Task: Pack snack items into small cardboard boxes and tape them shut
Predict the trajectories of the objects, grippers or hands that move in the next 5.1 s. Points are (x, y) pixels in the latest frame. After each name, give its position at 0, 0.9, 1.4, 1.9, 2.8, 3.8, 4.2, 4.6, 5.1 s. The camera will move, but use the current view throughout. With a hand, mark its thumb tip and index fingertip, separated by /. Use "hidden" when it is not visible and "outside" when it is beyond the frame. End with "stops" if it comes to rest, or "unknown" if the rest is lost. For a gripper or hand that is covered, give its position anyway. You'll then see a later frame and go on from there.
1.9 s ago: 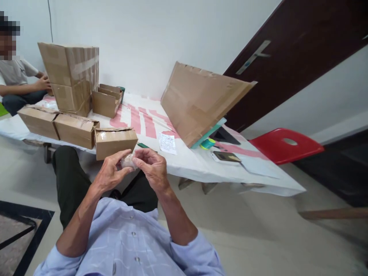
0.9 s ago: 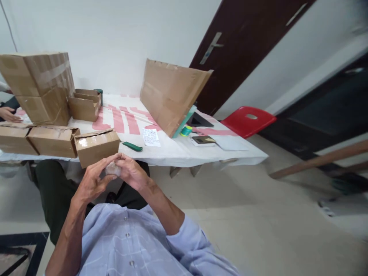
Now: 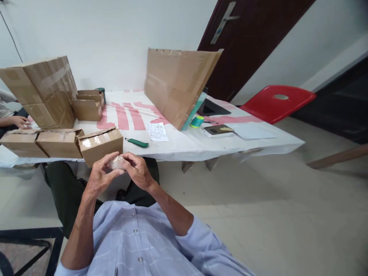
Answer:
crumpled ball of clear tape: (118, 163) (127, 162) (173, 130) (174, 132) (177, 134) stops
small cardboard box: (101, 146) (101, 146) (101, 146) (102, 148) (108, 151) (111, 157) (112, 156) (116, 156) (119, 151)
red snack packet: hidden hidden hidden hidden hidden (110, 155) (110, 155) (111, 155) (114, 148)
left hand: (124, 171)/(119, 154) (132, 169)/(126, 160) (95, 150)/(85, 141) (89, 155)/(75, 139) (99, 161)/(92, 146) (95, 172)/(91, 144) (101, 171)/(93, 143) (104, 169)/(95, 143) (105, 162)/(98, 138)
right hand: (119, 160)/(117, 162) (125, 163)/(126, 166) (177, 131)/(174, 136) unknown

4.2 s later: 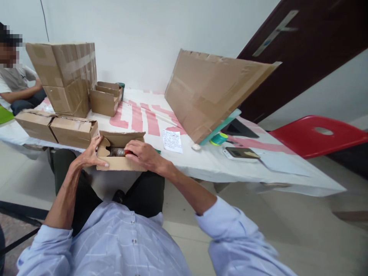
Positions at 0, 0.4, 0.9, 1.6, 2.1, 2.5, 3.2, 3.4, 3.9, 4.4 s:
small cardboard box: (120, 153) (124, 154) (127, 149) (123, 143) stops
red snack packet: (120, 152) (120, 152) (124, 146) (127, 123) (123, 92) (121, 101) (116, 113) (115, 114) (161, 82) (153, 105)
left hand: (107, 167)/(104, 136) (110, 166)/(106, 137) (113, 159)/(110, 132) (116, 135)/(113, 113) (116, 102)/(110, 100) (116, 108)/(107, 103) (112, 113)/(105, 113) (112, 112)/(104, 113) unknown
right hand: (127, 155)/(124, 155) (127, 153)/(125, 152) (128, 144)/(127, 146) (137, 119)/(136, 123) (139, 98)/(133, 99) (134, 101)/(133, 99) (127, 105)/(129, 113) (124, 109)/(127, 113) (170, 92)/(173, 92) (160, 108)/(163, 109)

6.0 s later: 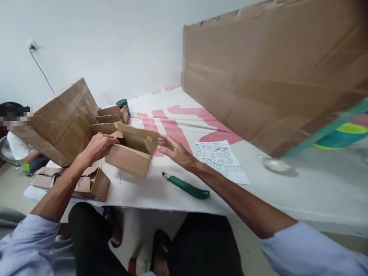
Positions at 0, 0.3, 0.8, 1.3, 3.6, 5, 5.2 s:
small cardboard box: (131, 150) (117, 150) (109, 143) (112, 129) (104, 144) stops
small cardboard box: (91, 185) (91, 185) (91, 185) (91, 185) (130, 179) (140, 181) (139, 182)
green utility knife: (187, 186) (187, 186) (186, 183) (187, 185) (185, 202) stops
left hand: (110, 147)/(117, 147) (108, 160)/(110, 153) (101, 147)/(99, 146) (112, 134)/(106, 130) (112, 204)/(99, 171) (131, 227)/(110, 185) (131, 223)/(110, 189)
right hand: (156, 147)/(154, 139) (149, 165)/(145, 152) (194, 188)/(188, 184) (194, 190)/(188, 183) unknown

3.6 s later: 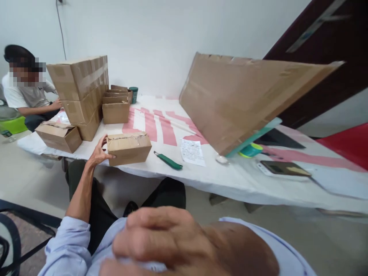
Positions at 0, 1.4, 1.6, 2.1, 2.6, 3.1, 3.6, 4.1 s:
small cardboard box: (129, 149) (138, 151) (137, 151) (133, 151) (132, 153) (134, 153) stops
left hand: (117, 157)/(108, 133) (131, 171)/(118, 144) (130, 171)/(118, 146) (139, 166)/(124, 143) (140, 167)/(125, 143) (141, 168)/(127, 143) stops
right hand: outside (155, 148)/(150, 143) (154, 144)/(149, 141) (128, 151)/(127, 153) (130, 152)/(130, 154) (131, 152)/(131, 153) (132, 151)/(129, 149) (134, 151)/(130, 149)

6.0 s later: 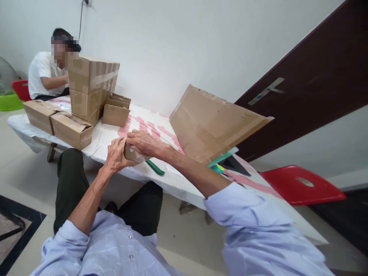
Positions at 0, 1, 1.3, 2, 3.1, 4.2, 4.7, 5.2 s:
small cardboard box: (133, 151) (135, 151) (134, 151) (121, 143) (114, 141) (115, 142) (119, 146) (119, 148)
left hand: (134, 163)/(130, 139) (135, 162)/(130, 138) (134, 163)/(129, 138) (109, 152)/(105, 132) (104, 148)/(103, 137) (105, 150)/(102, 138) (108, 154)/(104, 135) (108, 153)/(103, 134)
right hand: (130, 146)/(128, 147) (130, 144)/(130, 146) (128, 146)/(128, 148) (195, 150)/(195, 152) (182, 164)/(178, 163) (181, 164)/(178, 162) (181, 167)/(177, 166) (139, 145)/(138, 143)

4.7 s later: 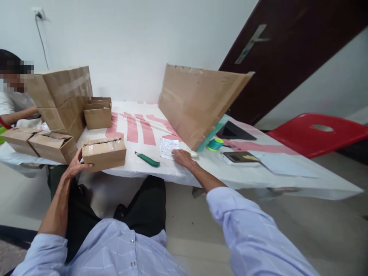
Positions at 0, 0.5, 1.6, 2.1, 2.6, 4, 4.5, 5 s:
green utility knife: (148, 159) hidden (142, 157) (108, 146) hidden (144, 156) stops
left hand: (93, 165)/(87, 146) (92, 165)/(85, 146) (95, 168)/(90, 151) (96, 171)/(90, 150) (95, 171)/(89, 150) (91, 160)/(89, 140) (96, 158)/(96, 138) (110, 159)/(113, 147)
right hand: (176, 155)/(172, 156) (125, 147)/(123, 145) (142, 161)/(144, 159) (112, 146)/(109, 146) unknown

